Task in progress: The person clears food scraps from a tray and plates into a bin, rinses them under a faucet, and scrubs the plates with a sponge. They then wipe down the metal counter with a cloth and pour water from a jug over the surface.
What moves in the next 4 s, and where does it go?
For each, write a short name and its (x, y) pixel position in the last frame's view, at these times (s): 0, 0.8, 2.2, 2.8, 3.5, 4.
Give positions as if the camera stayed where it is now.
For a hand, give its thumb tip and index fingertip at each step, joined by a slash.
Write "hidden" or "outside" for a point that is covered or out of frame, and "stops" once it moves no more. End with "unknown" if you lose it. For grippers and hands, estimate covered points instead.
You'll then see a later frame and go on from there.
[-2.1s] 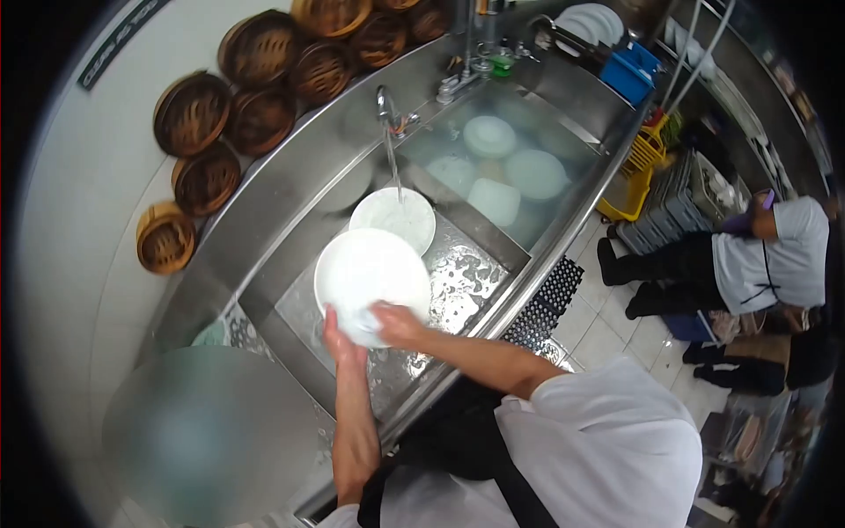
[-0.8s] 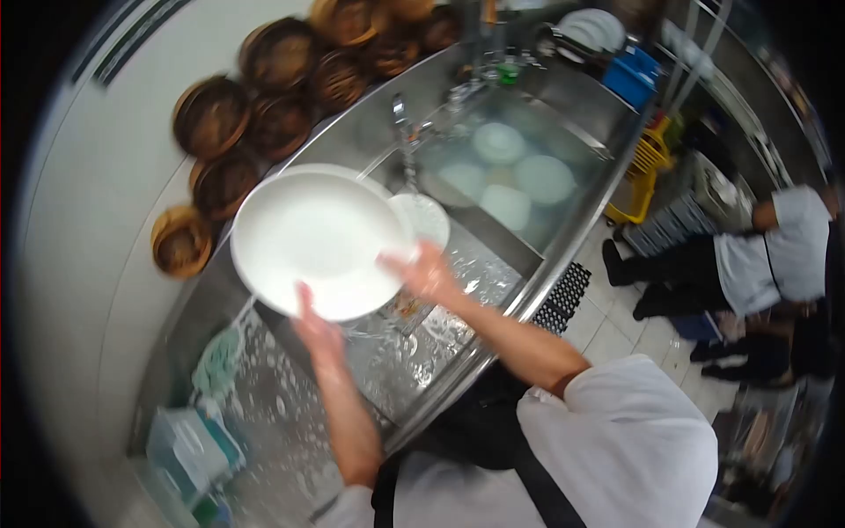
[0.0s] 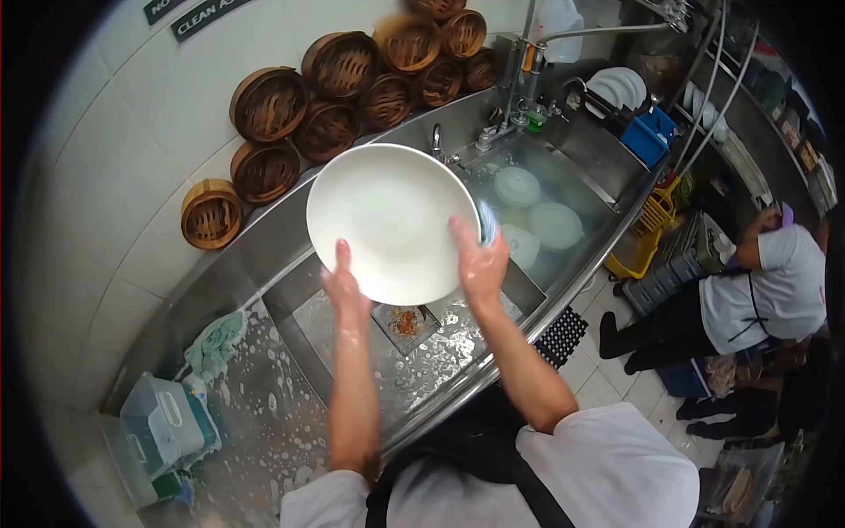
white round plate: (392, 224) (415, 238) (486, 294) (447, 298) (435, 259) (435, 259)
white round plate: hidden hidden (417, 258) (353, 221) (249, 417) (234, 407)
blue and green sponge: (487, 222) hidden hidden (489, 314) (337, 345) (105, 477)
left hand: (355, 244)/(352, 243) (372, 255)/(369, 249) (411, 277)/(415, 279) (324, 241)/(317, 236) (246, 450)/(249, 450) (239, 437)/(235, 435)
right hand: (445, 244)/(451, 233) (438, 287)/(450, 272) (524, 291)/(525, 288) (476, 296)/(475, 298) (333, 336)/(327, 330) (107, 487)/(96, 467)

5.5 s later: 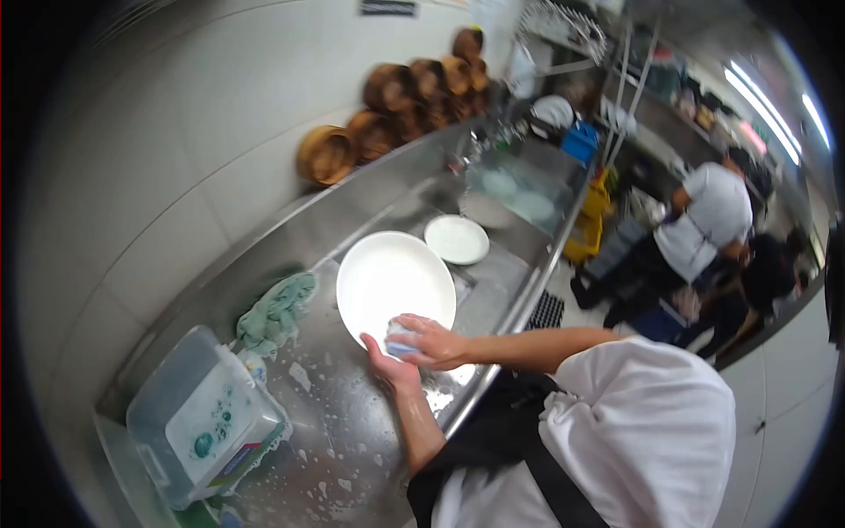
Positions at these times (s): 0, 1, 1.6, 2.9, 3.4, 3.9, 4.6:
white round plate: (395, 290) (475, 238) (491, 172) hidden (601, 203) (602, 225) (611, 225)
blue and green sponge: (401, 341) hidden (568, 173) hidden (647, 214) (646, 232) hidden
left hand: (363, 333)/(376, 313) (499, 240)/(488, 241) (509, 167)/(499, 171) unknown
right hand: (407, 345)/(390, 321) (545, 211)/(528, 213) (562, 165)/(558, 167) unknown

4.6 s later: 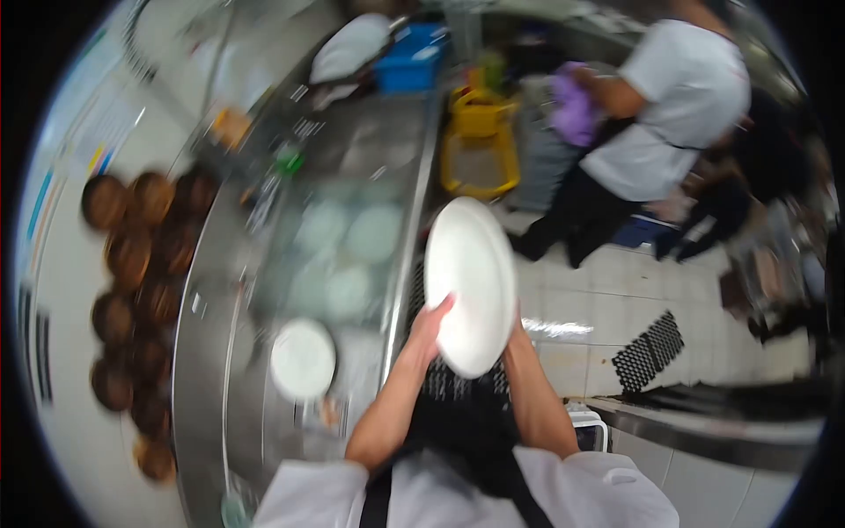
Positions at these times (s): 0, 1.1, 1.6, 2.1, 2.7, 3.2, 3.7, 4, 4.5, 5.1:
white round plate: (302, 359) (302, 359) (302, 359) hidden hidden (306, 375) (298, 364) (274, 359) (295, 293) (332, 265)
white round plate: (470, 286) (327, 368) (298, 360) (298, 360) (298, 360) (298, 361) (304, 364) (280, 354) (301, 294) (336, 259)
blue and green sponge: hidden (373, 375) (341, 475) hidden hidden hidden hidden hidden hidden hidden
left hand: (449, 293)/(454, 289) (301, 431)/(305, 426) outside (327, 501)/(325, 498) (237, 322)/(238, 317) (268, 381)/(261, 384) (285, 381)/(278, 384) (283, 363)/(280, 357) (273, 321)/(267, 307) (307, 281)/(296, 287)
right hand: (510, 266)/(487, 250) (336, 368)/(339, 364) (275, 507)/(279, 510) (273, 407)/(275, 408) (319, 213)/(319, 214) (285, 356)/(293, 342) (290, 341)/(293, 333) (258, 349)/(249, 332) (301, 258)/(305, 259) (340, 245)/(338, 245)

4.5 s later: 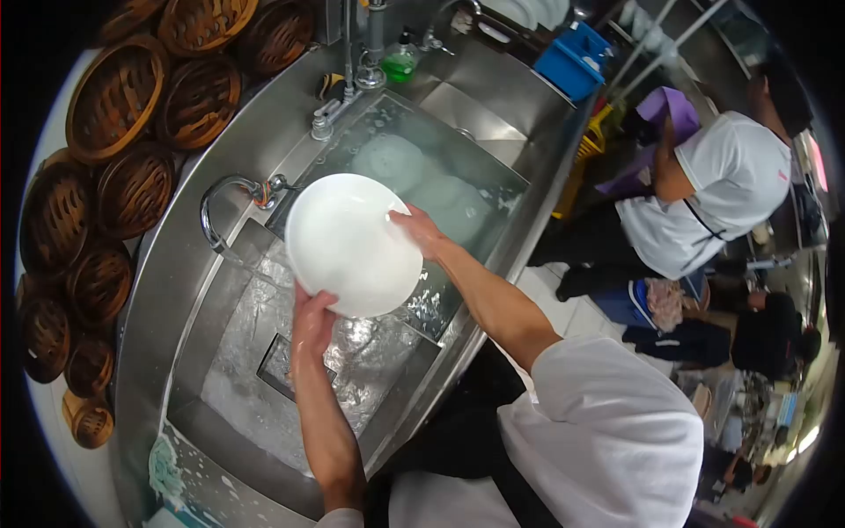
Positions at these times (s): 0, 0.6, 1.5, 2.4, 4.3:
white round plate: (350, 243) (374, 206) hidden hidden hidden
white round plate: (355, 246) (385, 203) (357, 222) hidden hidden
left hand: (331, 292)/(317, 258) (366, 231)/(344, 228) (482, 410)/(468, 421) (519, 463)/(514, 464) outside
right hand: (390, 209)/(386, 207) (401, 192)/(394, 189) (398, 221)/(386, 207) (294, 331)/(271, 332) outside

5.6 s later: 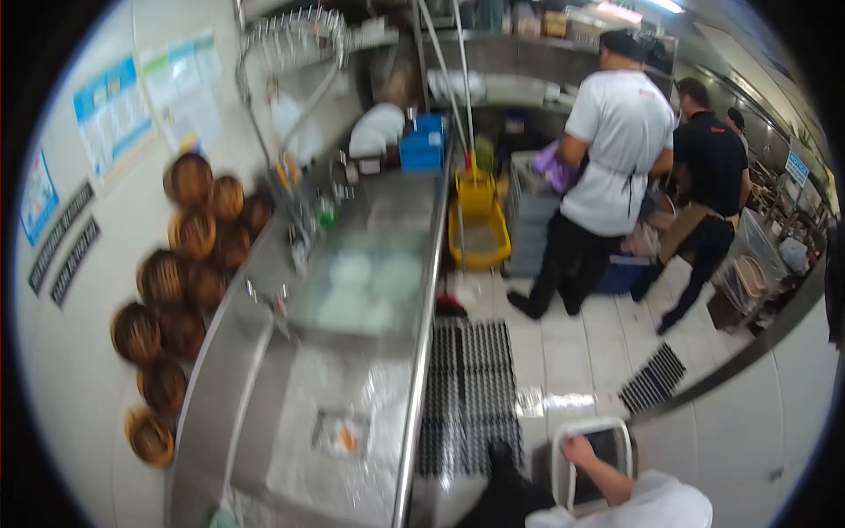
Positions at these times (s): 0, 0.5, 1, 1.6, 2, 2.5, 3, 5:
chrome gooseneck faucet: (257, 296) (272, 269) (283, 251) (271, 266) stops

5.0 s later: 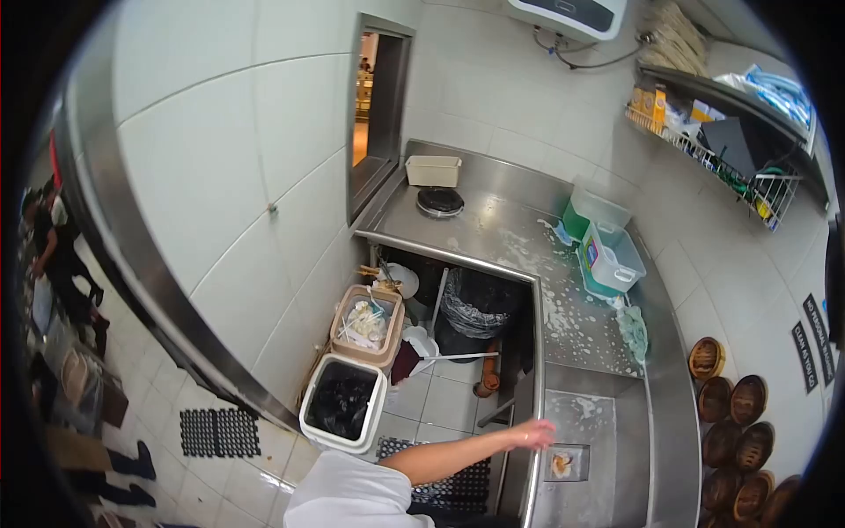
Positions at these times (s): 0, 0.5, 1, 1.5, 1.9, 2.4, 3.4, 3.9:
translucent plastic jug with red cap: hidden (601, 462) (592, 381) (585, 308) (597, 257) (603, 333) (573, 484) (576, 493)

